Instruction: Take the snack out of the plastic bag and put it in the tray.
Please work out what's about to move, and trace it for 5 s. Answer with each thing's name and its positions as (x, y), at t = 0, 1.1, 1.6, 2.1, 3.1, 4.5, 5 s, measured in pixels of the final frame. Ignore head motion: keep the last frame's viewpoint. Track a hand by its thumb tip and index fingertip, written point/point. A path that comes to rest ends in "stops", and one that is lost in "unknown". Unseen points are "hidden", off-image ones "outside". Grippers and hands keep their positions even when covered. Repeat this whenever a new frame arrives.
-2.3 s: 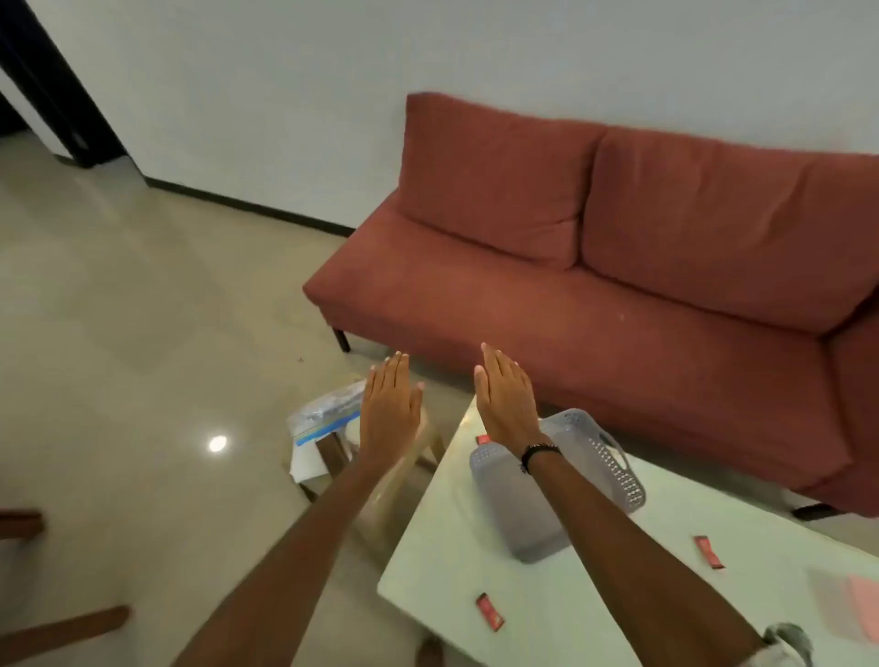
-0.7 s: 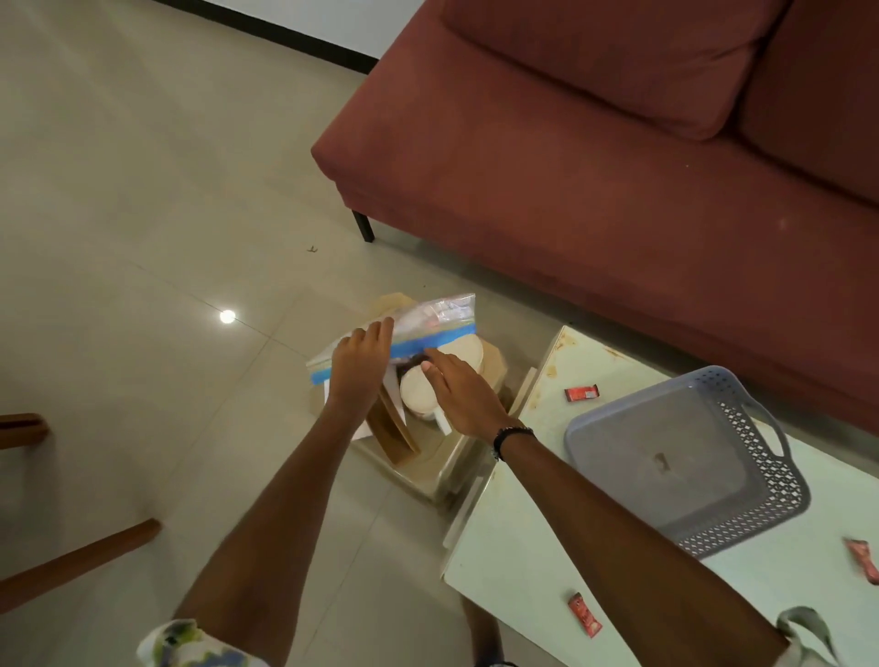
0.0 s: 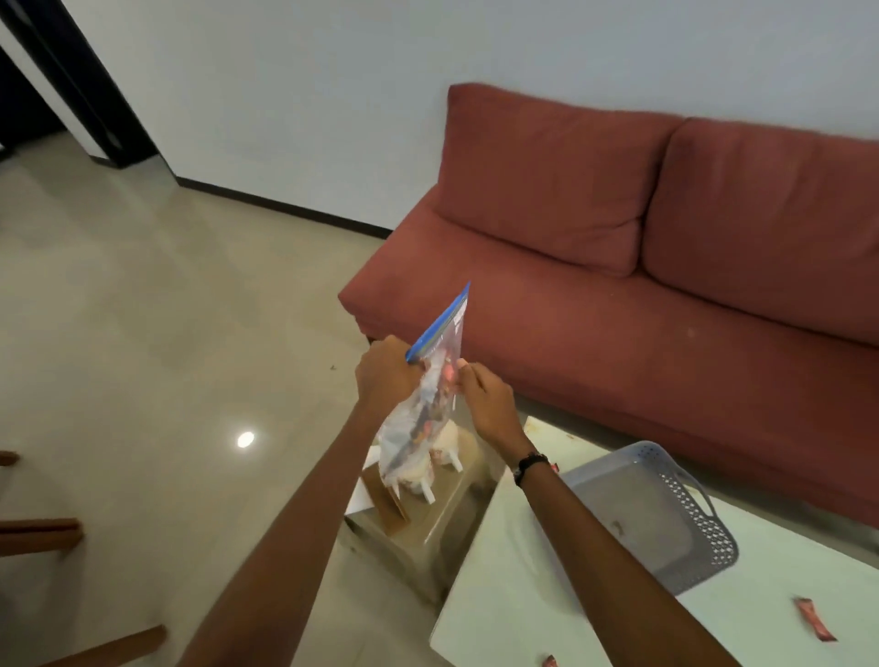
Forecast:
clear zip bag with blue seal: (426, 392) outside outside outside outside outside outside
left hand: (419, 365)/(408, 366) outside outside outside outside outside outside
right hand: (464, 361)/(454, 386) outside outside outside outside outside outside

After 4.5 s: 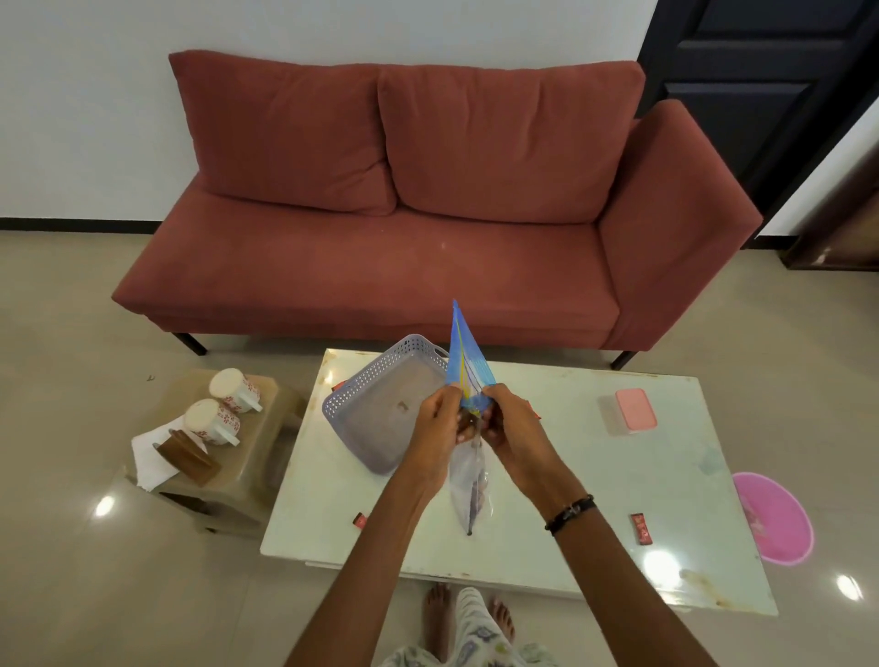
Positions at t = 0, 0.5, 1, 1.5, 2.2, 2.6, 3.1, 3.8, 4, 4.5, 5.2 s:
clear zip bag with blue seal: (468, 433) (467, 442) (466, 445) (470, 457) (457, 472) (446, 473) (417, 435) (374, 370) (372, 367) (383, 386) (392, 392)
red and yellow snack packet: hidden hidden hidden (472, 426) (448, 453) (436, 466) (413, 416) (410, 268) (422, 305) (423, 356) (422, 352)
left hand: (461, 388)/(470, 409) (458, 391)/(452, 406) (464, 397)/(454, 403) (451, 393)/(444, 392) (423, 394)/(420, 403) (410, 396)/(407, 398) (359, 374)/(368, 393) (316, 346)/(328, 361) (318, 354)/(330, 368) (340, 364)/(347, 380) (347, 370)/(356, 384)
right hand: (483, 393)/(484, 407) (464, 412)/(478, 419) (478, 386)/(485, 393) (502, 401)/(509, 401) (459, 431)/(447, 430) (450, 451)/(449, 456) (412, 390)/(406, 390) (428, 249)/(427, 249) (435, 293)/(433, 297) (430, 342)/(429, 346) (430, 339)/(426, 339)

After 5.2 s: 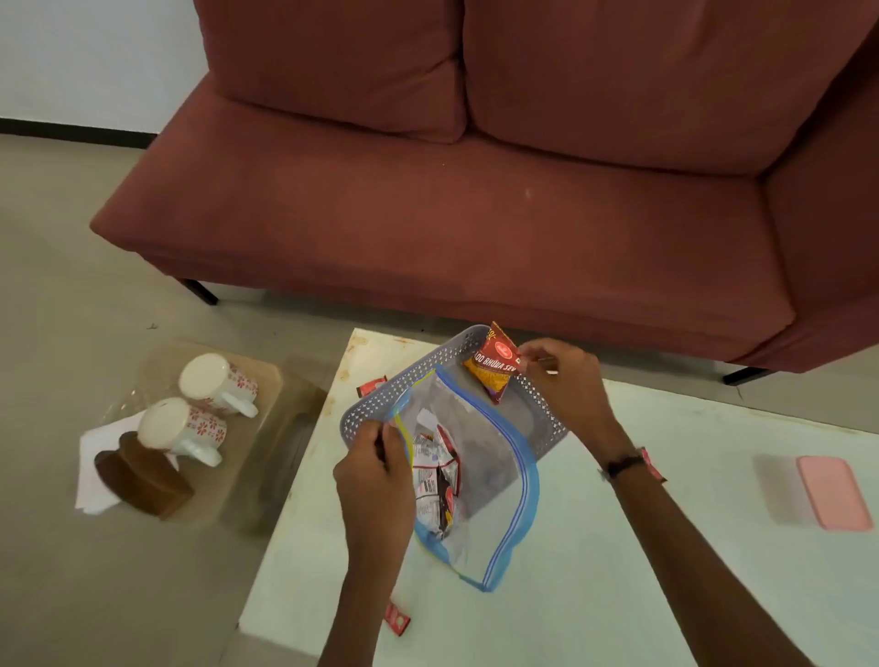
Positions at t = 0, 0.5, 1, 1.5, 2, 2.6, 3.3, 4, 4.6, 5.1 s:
clear zip bag with blue seal: (464, 479) (489, 528) (477, 547) (456, 465) (464, 442) (459, 442) (491, 497) (441, 496) (435, 486) (408, 459)
salted peanuts packet: hidden hidden (450, 517) (485, 381) (550, 373) (527, 403) stops
red and yellow snack packet: hidden hidden hidden (440, 463) (440, 463) (440, 463) (430, 461) (419, 460) (444, 416) (513, 317)
left hand: (382, 422)/(396, 453) (402, 457)/(412, 478) (393, 459)/(406, 477) (366, 404)/(378, 412) (379, 407)/(391, 425) (390, 409)/(397, 437) (412, 454)/(421, 466) (356, 455)/(367, 468) (353, 433)/(364, 442) (328, 430)/(339, 448)
right hand: (528, 362)/(520, 358) (462, 494)/(453, 506) (443, 495)/(439, 498) (507, 357)/(513, 356) (566, 357)/(565, 351) (550, 383)/(542, 382) (448, 447)/(447, 443) (434, 475)/(425, 480) (448, 412)/(442, 399) (549, 313)/(542, 307)

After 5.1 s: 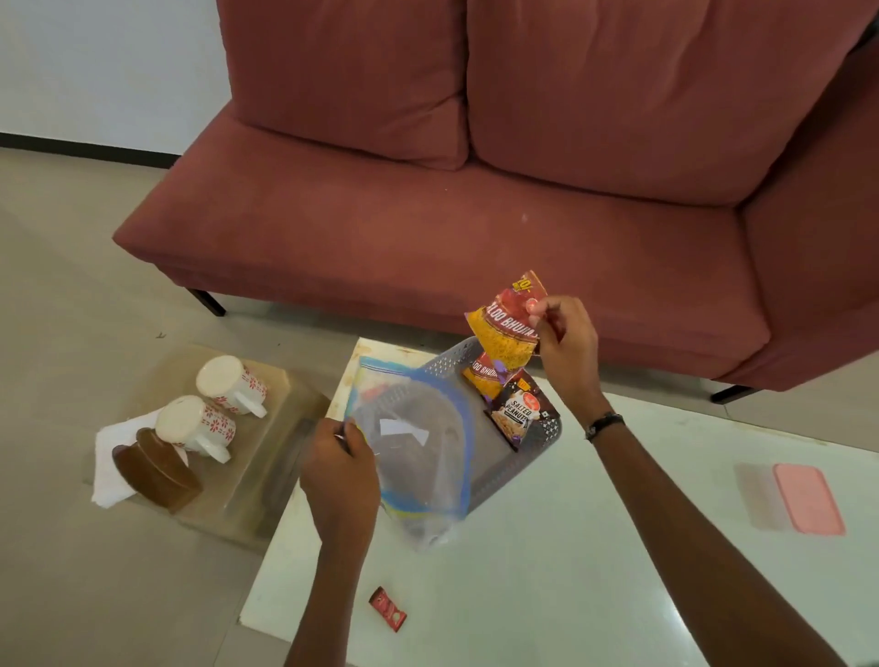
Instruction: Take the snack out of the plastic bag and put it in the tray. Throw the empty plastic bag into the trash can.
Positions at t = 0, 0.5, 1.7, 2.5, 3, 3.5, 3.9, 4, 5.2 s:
clear zip bag with blue seal: (412, 447) (409, 456) (550, 412) outside outside outside outside outside outside
red and yellow snack packet: (508, 323) (481, 393) hidden (488, 402) stops
left hand: (341, 418)/(349, 436) (354, 409)/(362, 430) (474, 344)/(477, 358) outside outside outside outside outside outside
right hand: (540, 319)/(534, 314) (499, 389)/(489, 386) (600, 469)/(593, 443) outside outside outside outside outside outside

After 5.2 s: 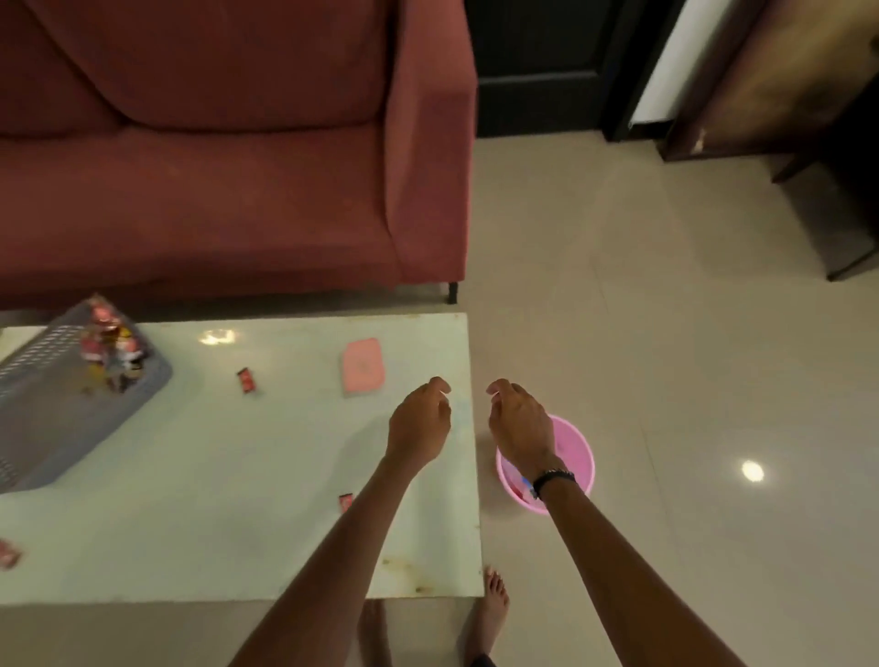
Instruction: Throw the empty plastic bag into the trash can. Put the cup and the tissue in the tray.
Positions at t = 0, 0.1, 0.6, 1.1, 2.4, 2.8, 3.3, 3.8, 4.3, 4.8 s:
white mug with red flowers: outside outside outside outside outside outside outside (49, 375) (44, 376) (35, 374)
white mug with red flowers: outside outside outside outside outside outside (5, 390) (60, 406) stops
left hand: (440, 400)/(446, 388) (382, 393)/(390, 380) outside outside outside outside outside (7, 396)/(24, 394) (6, 396)/(16, 398) outside/(8, 394)
right hand: (502, 397)/(491, 387) (455, 389)/(443, 379) (66, 379)/(70, 367) outside outside outside outside (20, 436)/(13, 441) (34, 434)/(22, 439) (27, 436)/(25, 434)

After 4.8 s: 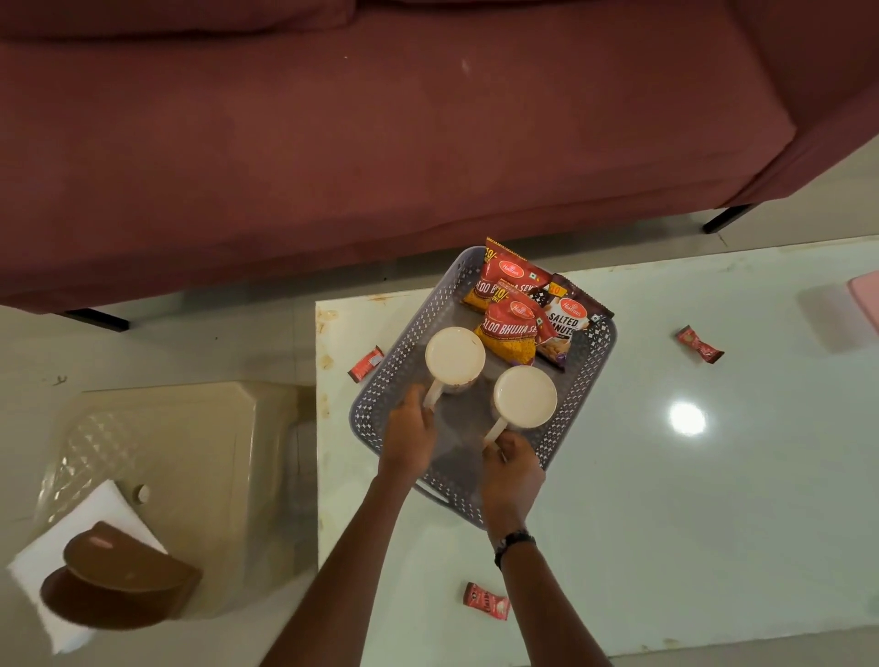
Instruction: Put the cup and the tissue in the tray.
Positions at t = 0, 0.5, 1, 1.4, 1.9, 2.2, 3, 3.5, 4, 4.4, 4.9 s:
brown wooden napkin holder: (118, 578) (118, 578) (108, 579) (117, 560) (308, 447) (422, 431) (433, 449) stops
white paper tissues: (77, 554) (77, 554) (77, 554) (77, 554) (77, 554) (77, 554) (77, 554) (77, 554) (77, 554) (82, 556) (185, 536)
left hand: (434, 402)/(429, 390) (264, 484)/(268, 457) (72, 631)/(27, 626) (88, 621)/(62, 591) (314, 489)/(243, 459) (433, 464)/(387, 424) (443, 476)/(412, 446) (189, 544)/(170, 524) (61, 585)/(27, 576) (88, 575)/(47, 565) (202, 543)/(145, 546)
right hand: (493, 445)/(488, 442) (338, 468)/(322, 464) (118, 590)/(117, 577) (119, 582)/(126, 570) (339, 477)/(319, 456) (457, 458)/(447, 435) (459, 458)/(458, 437) (238, 502)/(224, 487) (110, 558)/(134, 514) (121, 547)/(135, 522) (168, 532)/(183, 491)

